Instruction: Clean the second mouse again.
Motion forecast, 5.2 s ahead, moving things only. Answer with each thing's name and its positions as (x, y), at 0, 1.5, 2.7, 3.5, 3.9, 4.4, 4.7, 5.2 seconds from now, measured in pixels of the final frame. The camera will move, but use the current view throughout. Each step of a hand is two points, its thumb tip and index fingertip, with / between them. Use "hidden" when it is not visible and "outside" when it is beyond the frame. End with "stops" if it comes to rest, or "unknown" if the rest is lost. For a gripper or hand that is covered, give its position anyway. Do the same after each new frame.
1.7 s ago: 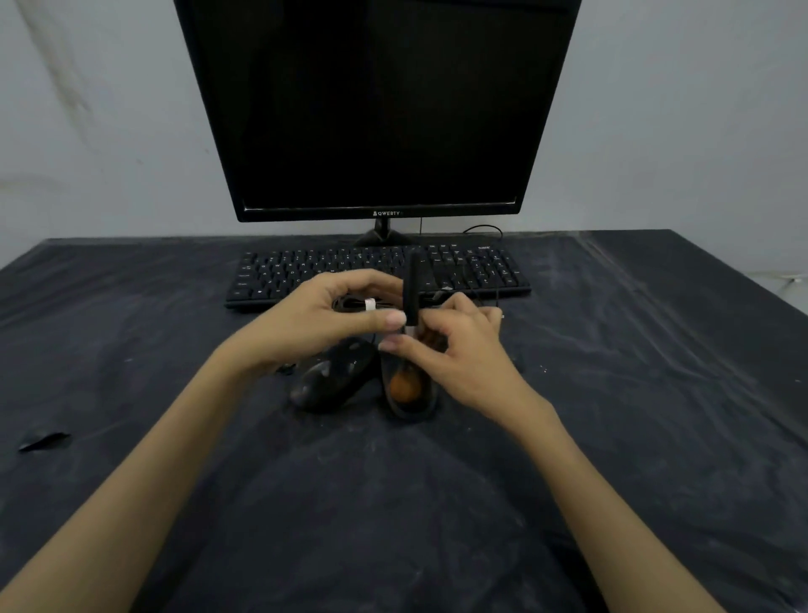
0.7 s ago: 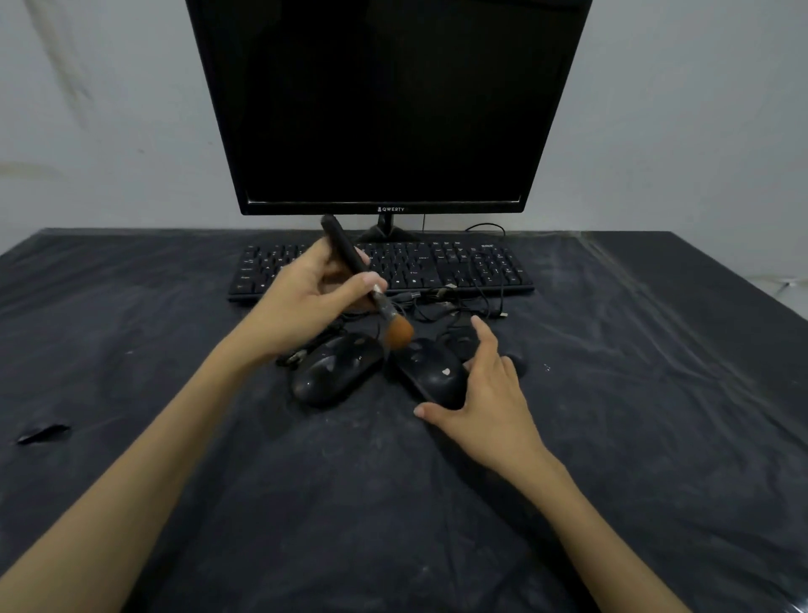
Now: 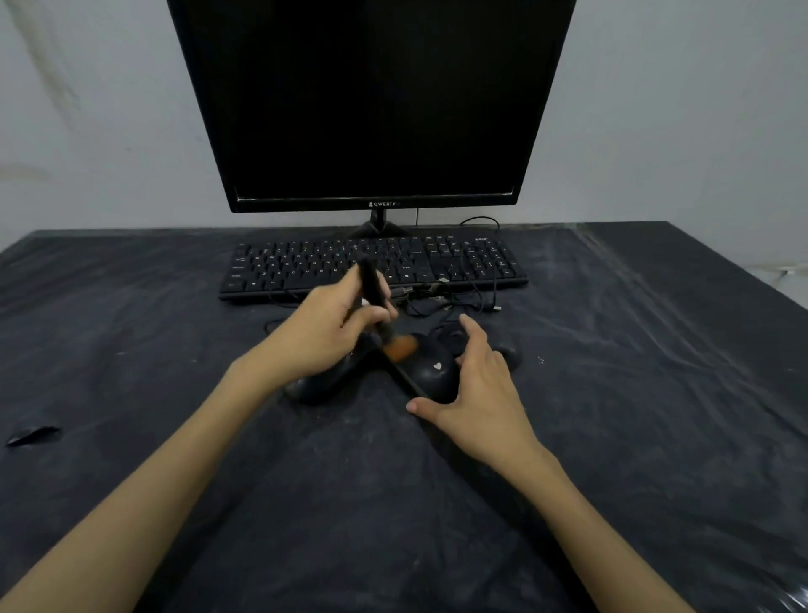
black-handled brush with orange bristles: (383, 311) (363, 304) (381, 306) (389, 303) (397, 299) (376, 274) (364, 295) (378, 293)
left hand: (382, 306)/(389, 294) (366, 297)/(376, 284) (376, 298)/(386, 284) (387, 298)/(402, 288) (397, 295)/(407, 284) (371, 274)/(385, 258) (363, 288)/(378, 280) (374, 292)/(390, 281)

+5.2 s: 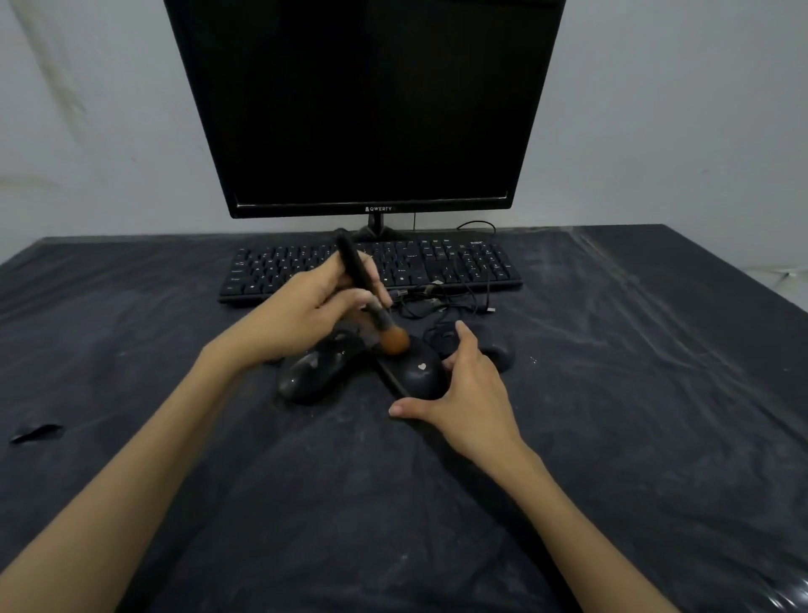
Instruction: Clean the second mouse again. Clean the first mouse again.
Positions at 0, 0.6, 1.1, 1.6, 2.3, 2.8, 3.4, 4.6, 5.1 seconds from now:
black-handled brush with orange bristles: (370, 293) (321, 273) (357, 307) (396, 302) (373, 335) (364, 341) (373, 330) (375, 333) (372, 340)
black mouse with white logo: (410, 368) (408, 364) (399, 370) (389, 378) stops
left hand: (366, 292)/(381, 281) (333, 270)/(339, 254) (332, 334)/(338, 294) (330, 403)/(280, 306) (310, 397)/(258, 309) stops
right hand: (384, 409)/(459, 315) (381, 380)/(437, 302) (329, 319)/(331, 320) (366, 308)/(365, 303) (340, 349)/(343, 349) (327, 353)/(335, 363) (340, 337)/(340, 338) (344, 340)/(347, 336) (352, 346)/(354, 340)

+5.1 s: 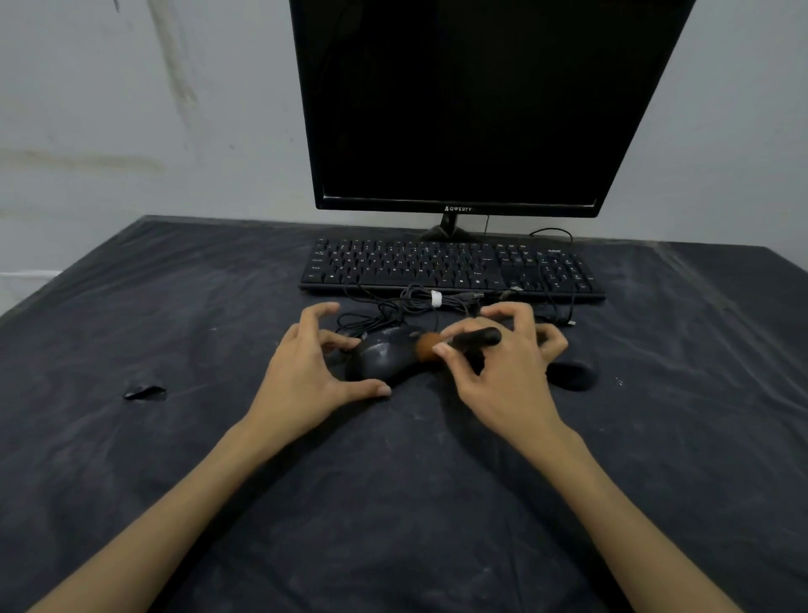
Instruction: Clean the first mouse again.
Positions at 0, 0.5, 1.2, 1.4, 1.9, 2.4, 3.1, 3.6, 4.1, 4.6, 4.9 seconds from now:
black-handled brush with orange bristles: (458, 343) (487, 324) (466, 294) (447, 295) (459, 301) (462, 292) (465, 308) (475, 305) (486, 294) (462, 314) (480, 303)
plain glossy black mouse: (390, 355) (387, 356) (388, 359) (390, 360) (391, 361) (395, 363) (398, 370) stops
left hand: (392, 393)/(342, 302) (394, 386)/(340, 294) (385, 401)/(351, 296) (384, 400)/(353, 296) (383, 401)/(348, 300) (383, 405)/(352, 300) (380, 408)/(357, 300) stops
right hand: (437, 346)/(440, 340) (455, 320)/(455, 327) (437, 294)/(436, 298) (414, 295)/(410, 299) (430, 301)/(433, 310) (434, 285)/(433, 304) (436, 306)/(443, 323) (449, 301)/(454, 317) (455, 292)/(457, 307) (429, 311)/(430, 324) (447, 299)/(450, 315)

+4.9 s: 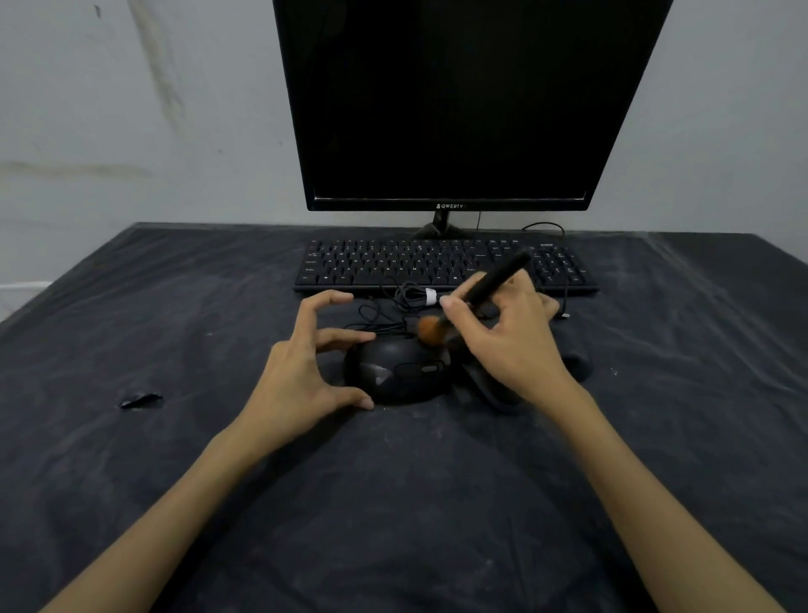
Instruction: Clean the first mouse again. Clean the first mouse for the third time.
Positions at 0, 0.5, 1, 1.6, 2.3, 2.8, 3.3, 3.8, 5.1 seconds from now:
black-handled brush with orange bristles: (473, 298) (462, 315) (475, 296) (449, 303) (360, 329) (318, 314) (368, 336) (348, 331) (335, 325)
left hand: (376, 408)/(355, 301) (383, 408)/(352, 300) (405, 413)/(357, 311) (378, 344)/(371, 311) (379, 348)/(386, 322) (350, 325)/(351, 308) (387, 357)/(391, 342) (366, 347)/(371, 334) (364, 339)/(366, 325)
right hand: (440, 296)/(445, 312) (433, 317)/(439, 329) (445, 287)/(445, 314) (426, 300)/(431, 331) (372, 365)/(396, 374) (439, 312)/(442, 325) (434, 318)/(438, 332) (422, 342)/(414, 304) (424, 343)/(420, 310)

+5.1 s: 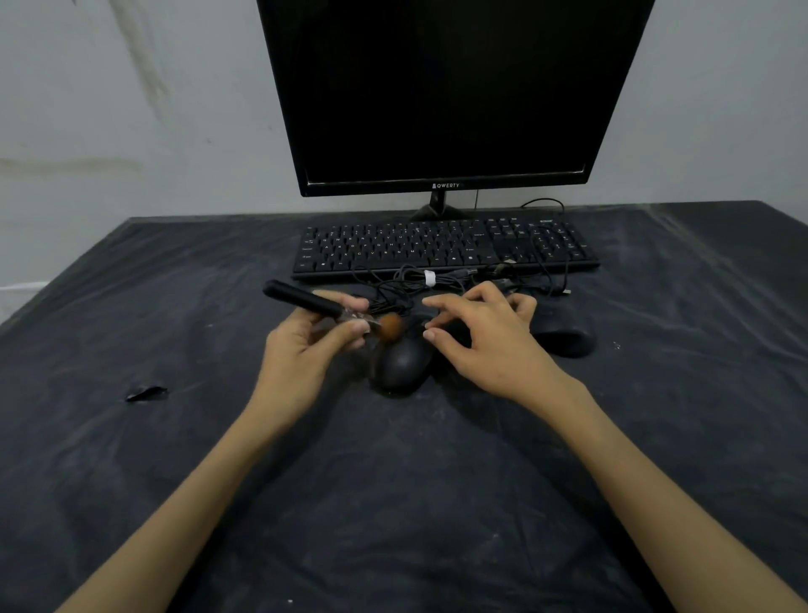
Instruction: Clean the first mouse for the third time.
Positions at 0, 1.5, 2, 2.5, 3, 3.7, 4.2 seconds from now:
black-handled brush with orange bristles: (333, 310) (487, 270) (453, 298) (443, 305) (447, 301) (467, 293) (494, 303)
left hand: (363, 323)/(364, 308) (403, 369)/(376, 293) (426, 393)/(361, 293) stops
right hand: (424, 324)/(419, 292) (473, 261)/(475, 261) (440, 295)/(435, 298) (430, 305)/(426, 307) (435, 302)/(432, 298) (454, 281)/(453, 291) (482, 296)/(476, 305)

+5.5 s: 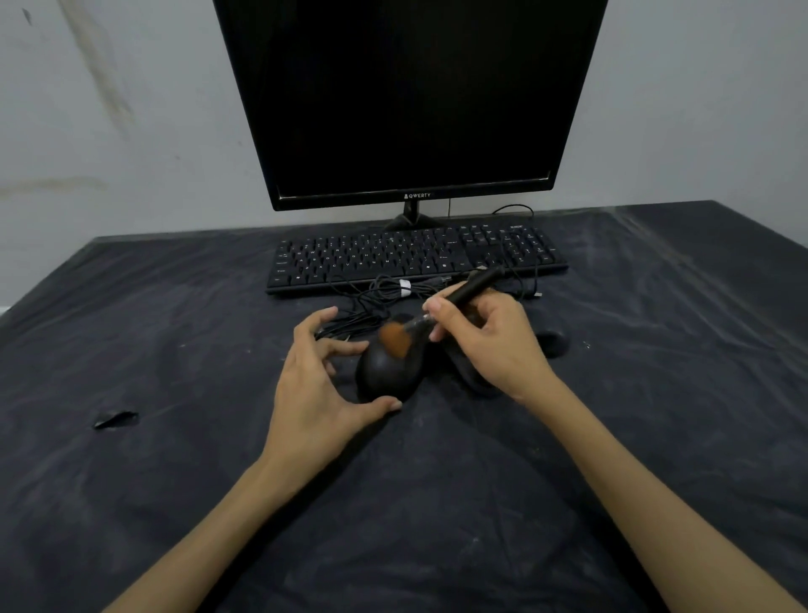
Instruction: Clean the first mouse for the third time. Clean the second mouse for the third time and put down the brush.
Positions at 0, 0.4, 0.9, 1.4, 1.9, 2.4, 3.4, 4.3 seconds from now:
black-handled brush with orange bristles: (441, 308) (437, 296) (457, 285) (445, 312) (479, 294) (540, 289) (612, 274) (540, 298)
black mouse with white logo: (473, 365) (473, 365) (473, 365) (473, 365) (473, 365) (473, 365) (471, 349) (465, 356)
left hand: (404, 409)/(346, 308) (406, 409)/(356, 310) (406, 410)/(354, 313) (404, 406)/(342, 318) (400, 401)/(334, 319) (414, 380)/(341, 305) (514, 382)/(471, 274) (368, 380)/(339, 304)
right hand: (432, 300)/(425, 309) (424, 287)/(421, 298) (443, 277)/(438, 284) (433, 303)/(430, 314) (466, 284)/(461, 289) (528, 275)/(524, 290) (606, 253)/(597, 268) (529, 278)/(525, 299)

